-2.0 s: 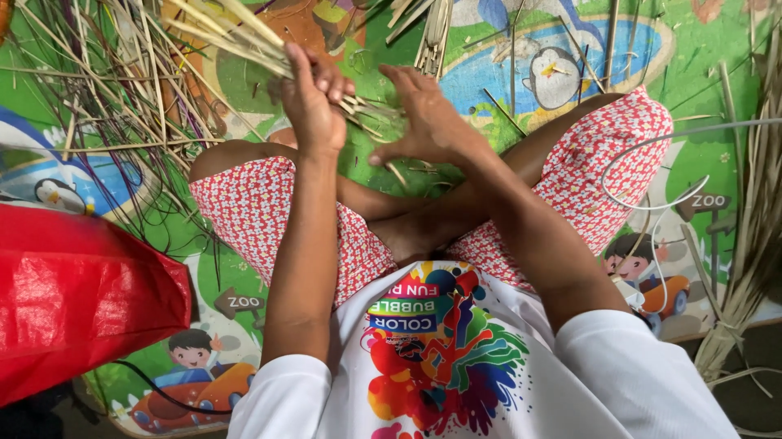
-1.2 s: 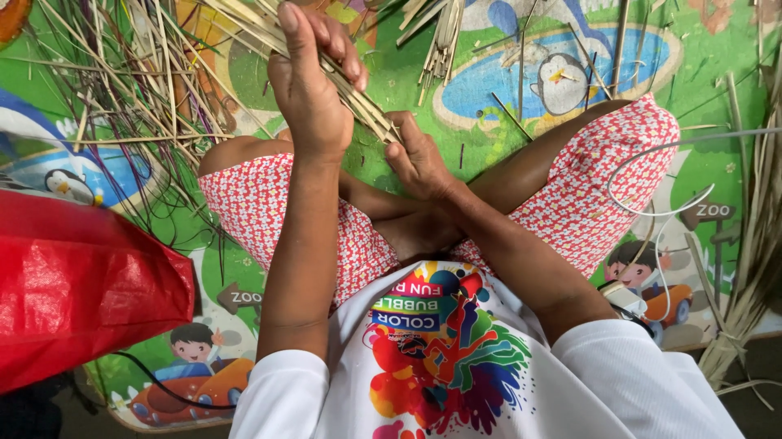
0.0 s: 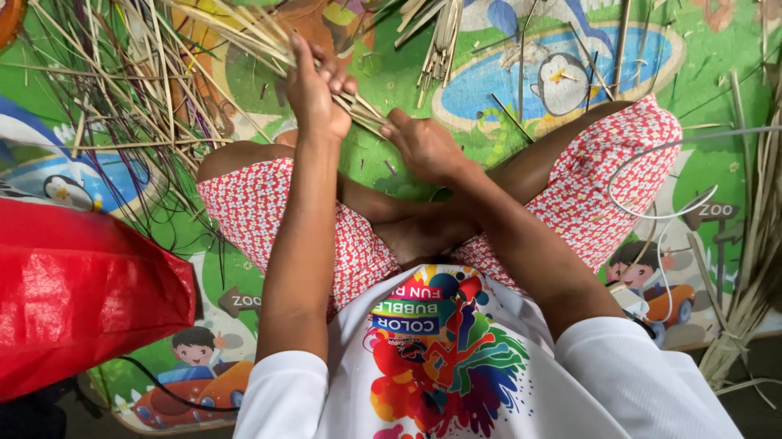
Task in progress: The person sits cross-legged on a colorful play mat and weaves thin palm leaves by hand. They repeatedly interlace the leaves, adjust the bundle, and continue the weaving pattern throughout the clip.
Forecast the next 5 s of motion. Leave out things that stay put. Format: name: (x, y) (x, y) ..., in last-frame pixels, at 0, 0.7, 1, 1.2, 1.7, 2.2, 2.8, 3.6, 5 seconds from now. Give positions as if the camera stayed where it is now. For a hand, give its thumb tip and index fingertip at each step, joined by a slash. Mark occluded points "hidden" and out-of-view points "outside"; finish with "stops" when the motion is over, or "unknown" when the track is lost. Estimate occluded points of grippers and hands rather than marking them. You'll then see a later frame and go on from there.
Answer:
bundle of interlaced palm leaves: (342, 98) (377, 107) (379, 108) (382, 110) (386, 118) (381, 113) (386, 115) (384, 111) (357, 98)
left hand: (295, 39)/(321, 51) (338, 59)/(325, 62) (386, 100)/(357, 102) (386, 102)/(366, 105) (389, 105)/(373, 112) (374, 136)/(370, 141) (397, 136)/(397, 147) (377, 102)/(370, 91) (329, 105)/(328, 96)
right hand: (384, 129)/(397, 135) (410, 134)/(428, 148) (414, 140)/(429, 149) (421, 151)/(432, 160) (465, 178)/(471, 170) (436, 132)/(438, 133) (404, 140)/(414, 139) (412, 134)/(414, 136) (410, 80)/(405, 82)

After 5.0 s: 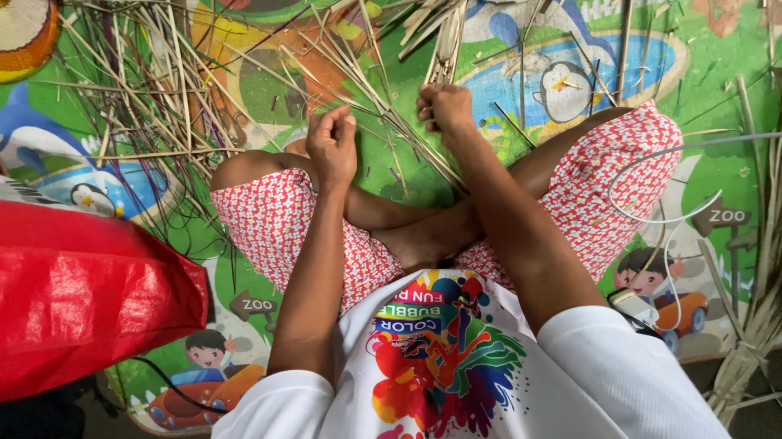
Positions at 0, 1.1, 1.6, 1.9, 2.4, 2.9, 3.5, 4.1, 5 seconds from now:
single thin palm leaf strip: (437, 79) (397, 151) (349, 163) (350, 217) (374, 148) (311, 120) (344, 105) (345, 93) (383, 70)
left hand: (348, 117)/(347, 108) (404, 230)/(352, 176) (251, 205)/(252, 200) (221, 259)/(221, 257) (370, 125)/(370, 109) (245, 70)/(246, 72) (309, 80)/(274, 47) (360, 90)/(355, 109) (371, 114)/(394, 96)
right hand: (426, 92)/(422, 93) (383, 152)/(383, 157) (407, 113)/(394, 119) (450, 86)/(433, 103) (384, 132)/(380, 151) (389, 183)/(381, 182) (400, 165)/(404, 160) (392, 157)/(412, 146) (412, 142)/(409, 130)

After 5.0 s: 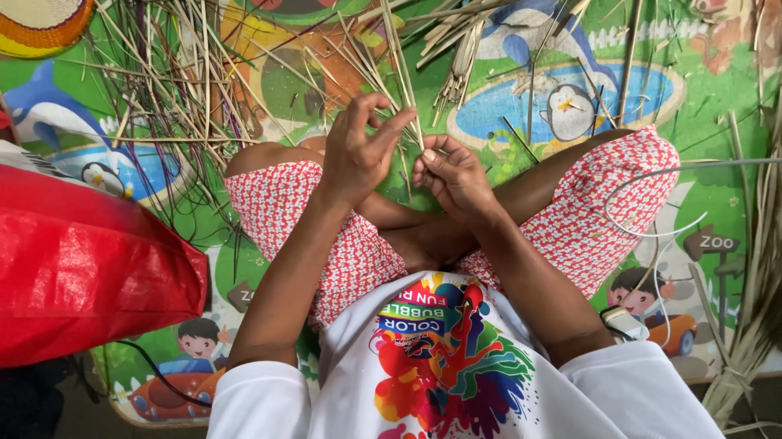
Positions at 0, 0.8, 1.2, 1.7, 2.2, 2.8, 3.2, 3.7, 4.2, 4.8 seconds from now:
bundle of interlaced palm leaves: (397, 110) (397, 110) (397, 110) (397, 110) (409, 106) (410, 110) (405, 108) (405, 109) (412, 113) (415, 112)
single thin palm leaf strip: (404, 83) (430, 104) (420, 113) (416, 93) (424, 102) (425, 102) hidden hidden hidden hidden
left hand: (392, 123)/(416, 107) (394, 142)/(395, 148) (405, 129)/(412, 117) (392, 104)/(394, 105) (403, 119)/(400, 117) (401, 123)/(400, 123) (401, 123)/(396, 121) (403, 127)/(399, 123) stops
right hand: (426, 153)/(424, 142) (434, 128)/(416, 131) (423, 107)/(423, 104) (436, 93)/(439, 90) (424, 134)/(425, 127) (424, 138)/(423, 132) (413, 116)/(403, 113) (403, 123)/(404, 120) (408, 141)/(416, 145) (412, 136)/(414, 133)

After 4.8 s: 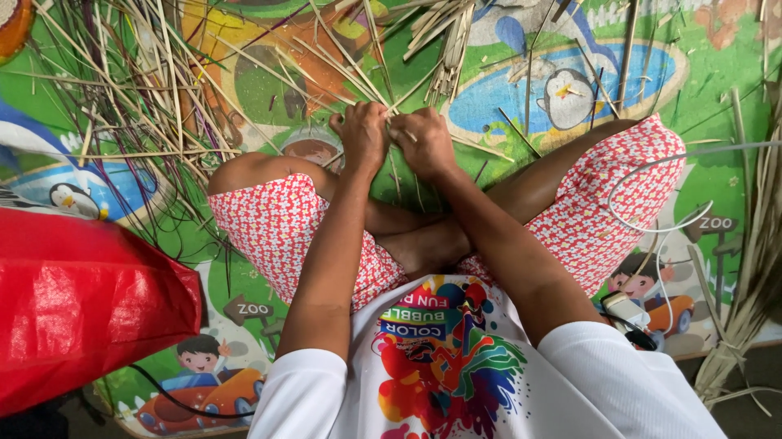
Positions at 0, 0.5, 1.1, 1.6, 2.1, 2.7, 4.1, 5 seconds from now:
left hand: (386, 117)/(382, 114) (383, 116)/(381, 112) (390, 112)/(385, 116) (388, 111)/(381, 130) (382, 111)/(383, 119) (388, 114)/(384, 112) (389, 111)/(384, 116) (390, 111)/(386, 109)
right hand: (392, 131)/(394, 128) (397, 118)/(395, 114) (387, 109)/(393, 119) (385, 81)/(379, 81) (378, 83)/(376, 89) (400, 106)/(401, 110) (391, 105)/(396, 118) (404, 131)/(397, 125)

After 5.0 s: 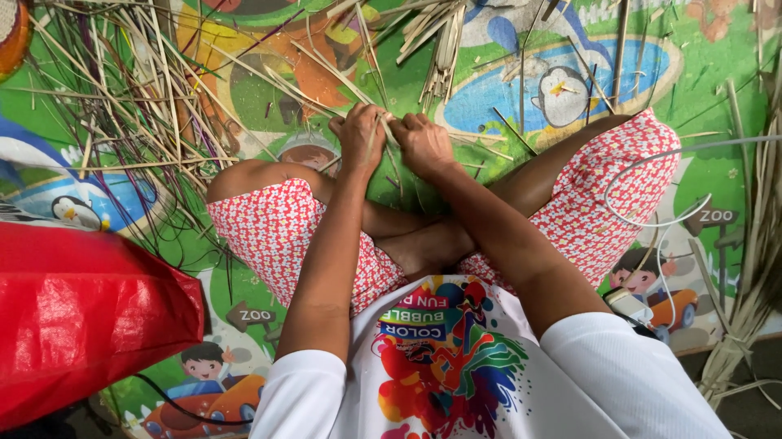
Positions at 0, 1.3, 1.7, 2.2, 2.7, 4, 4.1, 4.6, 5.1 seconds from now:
bundle of interlaced palm leaves: (386, 116) (386, 115) (382, 115) (377, 110) (380, 104) (370, 94) (369, 93) (369, 82) (358, 93)
left hand: (386, 117)/(382, 115) (395, 109)/(380, 119) (389, 112)/(372, 125) (376, 92)/(366, 110) (379, 92)/(379, 91) (366, 93)/(353, 99) (369, 92)/(351, 90) (377, 104)/(310, 55) (378, 82)/(372, 72)
right hand: (400, 136)/(393, 131) (385, 129)/(390, 129) (383, 125)/(391, 139) (378, 117)/(385, 136) (377, 102)/(386, 125) (365, 99)/(376, 117) (366, 97)/(377, 118) (377, 88)/(375, 96) (379, 106)/(374, 95)

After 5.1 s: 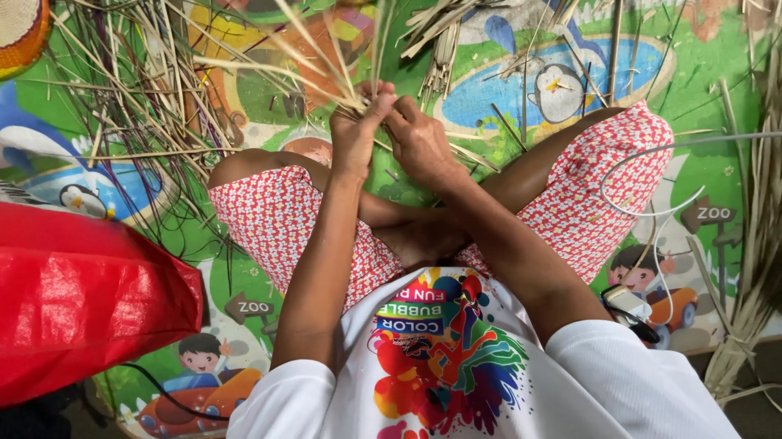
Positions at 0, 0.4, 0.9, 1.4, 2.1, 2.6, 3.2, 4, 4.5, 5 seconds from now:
bundle of interlaced palm leaves: (370, 107) (345, 110) (343, 105) (394, 135) (392, 153) (359, 118) (383, 121) (376, 122) (361, 109) (383, 120)
left hand: (390, 98)/(384, 88) (295, 55)/(326, 64) (325, 60)/(343, 80) (373, 149)/(414, 52) (373, 218)/(426, 106) (334, 57)/(357, 92) (383, 110)/(396, 78) (367, 89)/(382, 88) (336, 54)/(355, 66) outside
right hand: (390, 120)/(385, 109) (379, 131)/(373, 110) (366, 178)/(380, 71) (364, 165)/(364, 143) (358, 172)/(373, 144) (365, 165)/(360, 135) (387, 129)/(393, 153) (377, 133)/(380, 153) (388, 139)/(402, 150) (398, 134)/(406, 157)

